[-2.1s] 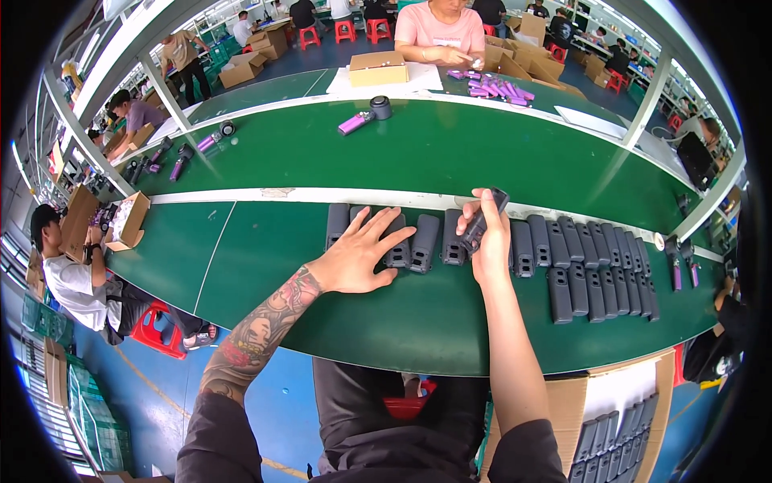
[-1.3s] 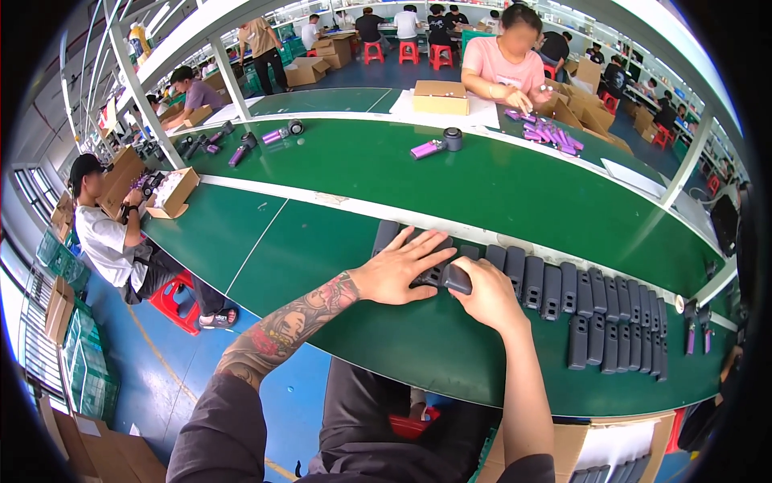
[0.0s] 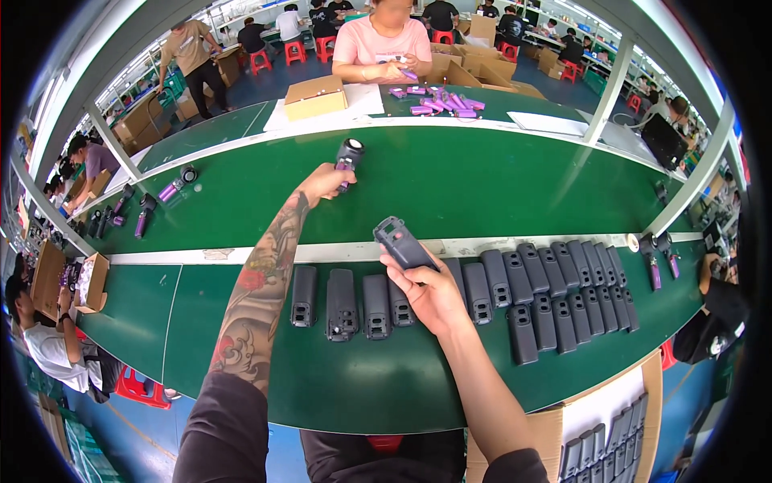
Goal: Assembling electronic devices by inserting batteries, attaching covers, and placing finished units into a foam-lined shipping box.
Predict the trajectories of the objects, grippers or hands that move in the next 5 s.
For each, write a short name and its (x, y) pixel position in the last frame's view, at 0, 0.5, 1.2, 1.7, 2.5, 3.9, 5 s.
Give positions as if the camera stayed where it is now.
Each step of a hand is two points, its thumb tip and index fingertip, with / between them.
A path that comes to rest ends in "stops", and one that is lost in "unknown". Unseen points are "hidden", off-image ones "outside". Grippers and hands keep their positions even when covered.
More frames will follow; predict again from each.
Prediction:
handheld fan with purple battery: (347, 162) (333, 227) (362, 230) (374, 232) (401, 235) (484, 181) (484, 181)
handheld fan with purple battery: (177, 185) (177, 185) (177, 185) (177, 185) (177, 185) (177, 185) (245, 165)
dark gray plastic cover: (404, 248) (395, 252) (390, 252) (390, 255) (415, 248) (482, 194) (482, 194)
left hand: (354, 182)/(351, 183) (332, 223)/(345, 218) (368, 249)/(376, 226) (381, 259)/(382, 231) (295, 226)/(306, 224) (322, 239)/(329, 235) (247, 177)/(230, 165)
right hand: (413, 264)/(403, 240) (404, 258)/(392, 234) (384, 280)/(383, 247) (385, 284)/(392, 236) (417, 245)/(400, 244) (415, 241)/(387, 228) (421, 242)/(396, 229)

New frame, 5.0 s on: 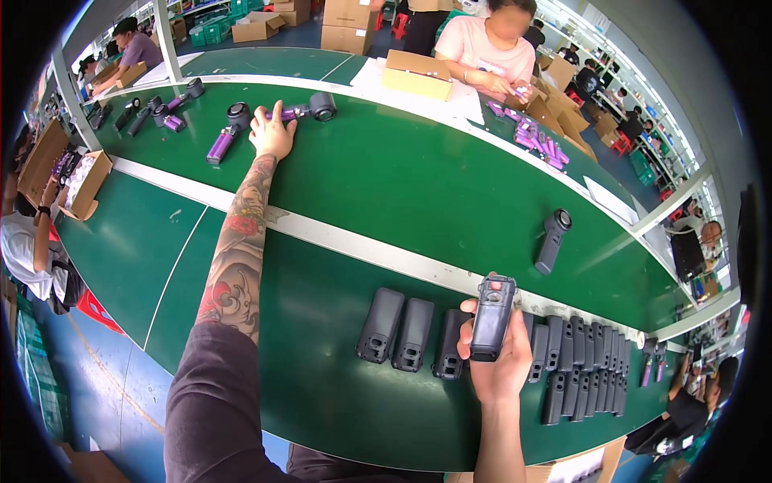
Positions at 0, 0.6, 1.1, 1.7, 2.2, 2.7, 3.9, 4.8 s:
handheld fan with purple battery: (302, 111) (374, 168) (614, 466) outside (580, 440) (632, 404) stops
handheld fan with purple battery: (229, 132) (229, 132) (229, 132) (229, 132) (229, 132) (269, 135) (341, 272) (419, 281)
dark gray plastic cover: (491, 318) (532, 461) outside outside (562, 450) (620, 411) stops
dark gray plastic cover: (414, 334) (414, 334) (414, 334) (414, 334) (414, 334) (414, 334) (402, 362) (425, 290)
left hand: (294, 125)/(279, 104) (356, 160)/(366, 168) (453, 288)/(470, 268) (464, 317)/(465, 273) (424, 260)/(417, 240) (266, 154)/(247, 139) (341, 225)/(356, 225) (403, 276)/(420, 250)
right hand: (520, 310)/(492, 280) (481, 330)/(475, 294) (468, 332)/(496, 298) (449, 336)/(476, 284) (469, 305)/(462, 281) (478, 305)/(464, 281) (424, 356)/(406, 346) (418, 305)/(436, 262)

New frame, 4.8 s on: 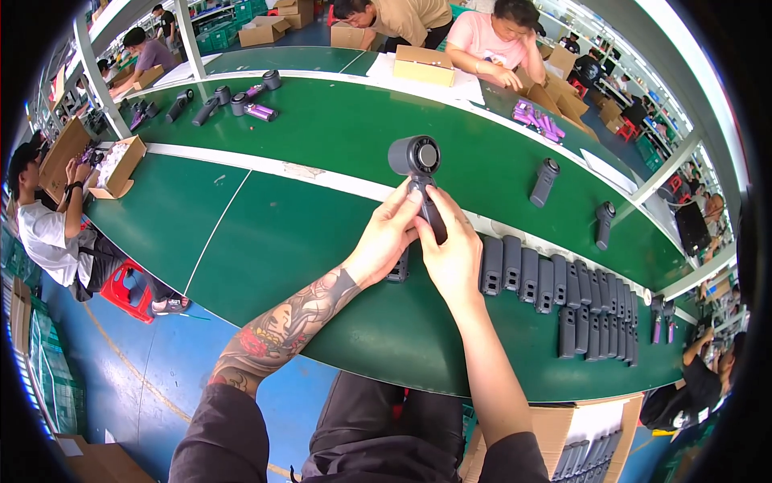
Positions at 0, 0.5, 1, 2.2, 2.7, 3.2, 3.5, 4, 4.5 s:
handheld fan with purple battery: (421, 184) (419, 188) (456, 177) (569, 183) stops
dark gray plastic cover: (431, 214) (425, 213) (461, 195) (566, 191) stops
taped cardboard box: hidden hidden (268, 361) (233, 370) (242, 349) (223, 367) (165, 427) outside (182, 467)
left hand: (412, 197)/(424, 183) (433, 221)/(431, 187) (343, 248)/(337, 224) (262, 412)/(246, 421) (281, 418)/(283, 421) (264, 434)/(261, 438) (227, 470)/(234, 470) outside (203, 457)/(193, 446)
right hand: (425, 224)/(436, 185) (422, 236)/(430, 198) (460, 189)/(444, 196) (263, 337)/(258, 325) (325, 264)/(341, 242) (320, 271)/(342, 266) (268, 352)/(287, 329) (246, 473)/(237, 449) (302, 436)/(299, 432)

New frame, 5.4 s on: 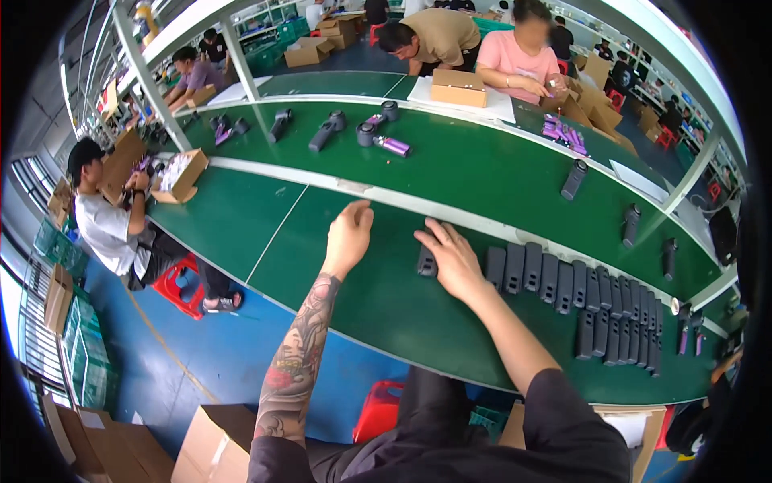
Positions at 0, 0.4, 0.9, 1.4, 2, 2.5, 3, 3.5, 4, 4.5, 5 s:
handheld fan with purple battery: (382, 140) (379, 144) (376, 169) (375, 195) (389, 190) (389, 185) (477, 162) (506, 153) stops
handheld fan with purple battery: (381, 116) (381, 116) (381, 116) (381, 116) (381, 116) (381, 116) (381, 116) (408, 119) (411, 170) (413, 197) (425, 201)
dark gray plastic cover: (428, 256) (384, 268) (410, 230) (392, 213) (398, 212) (398, 205) (475, 176) (501, 162) stops
dark gray plastic cover: (495, 268) (495, 268) (495, 268) (495, 268) (495, 268) (495, 268) (495, 268) (443, 294) (439, 189) (425, 221) (430, 223)
left hand: (366, 211)/(367, 205) (397, 143)/(368, 152) (379, 176)/(385, 170) (367, 201)/(379, 192) (391, 207)/(392, 191) (408, 212)/(403, 187) (400, 170)/(391, 153) (404, 134)/(393, 122) (409, 170)/(419, 166) (403, 205)/(420, 198) (425, 221)/(428, 201)
right hand: (439, 253)/(421, 235) (413, 259)/(414, 240) (424, 250)/(423, 216) (390, 226)/(393, 201) (392, 223)/(401, 189) (398, 226)/(402, 195) (469, 172)/(463, 176) (460, 267)/(450, 261) (429, 215)/(434, 192) (417, 234)/(424, 204) (418, 240)/(435, 204)

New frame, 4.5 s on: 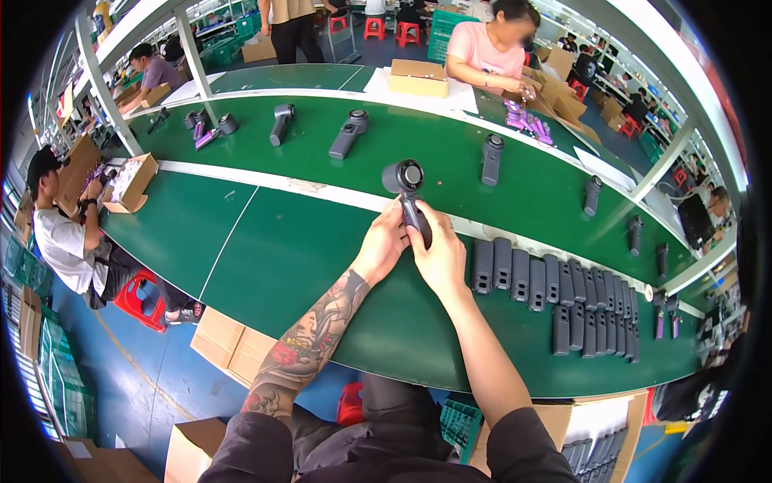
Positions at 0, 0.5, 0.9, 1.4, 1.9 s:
handheld fan with purple battery: (408, 198) (424, 203) (424, 200) (409, 191) (416, 192)
left hand: (400, 207)/(415, 200) (423, 223)/(424, 203) (428, 228)/(425, 203) (423, 217)/(411, 194) (424, 221)/(415, 192)

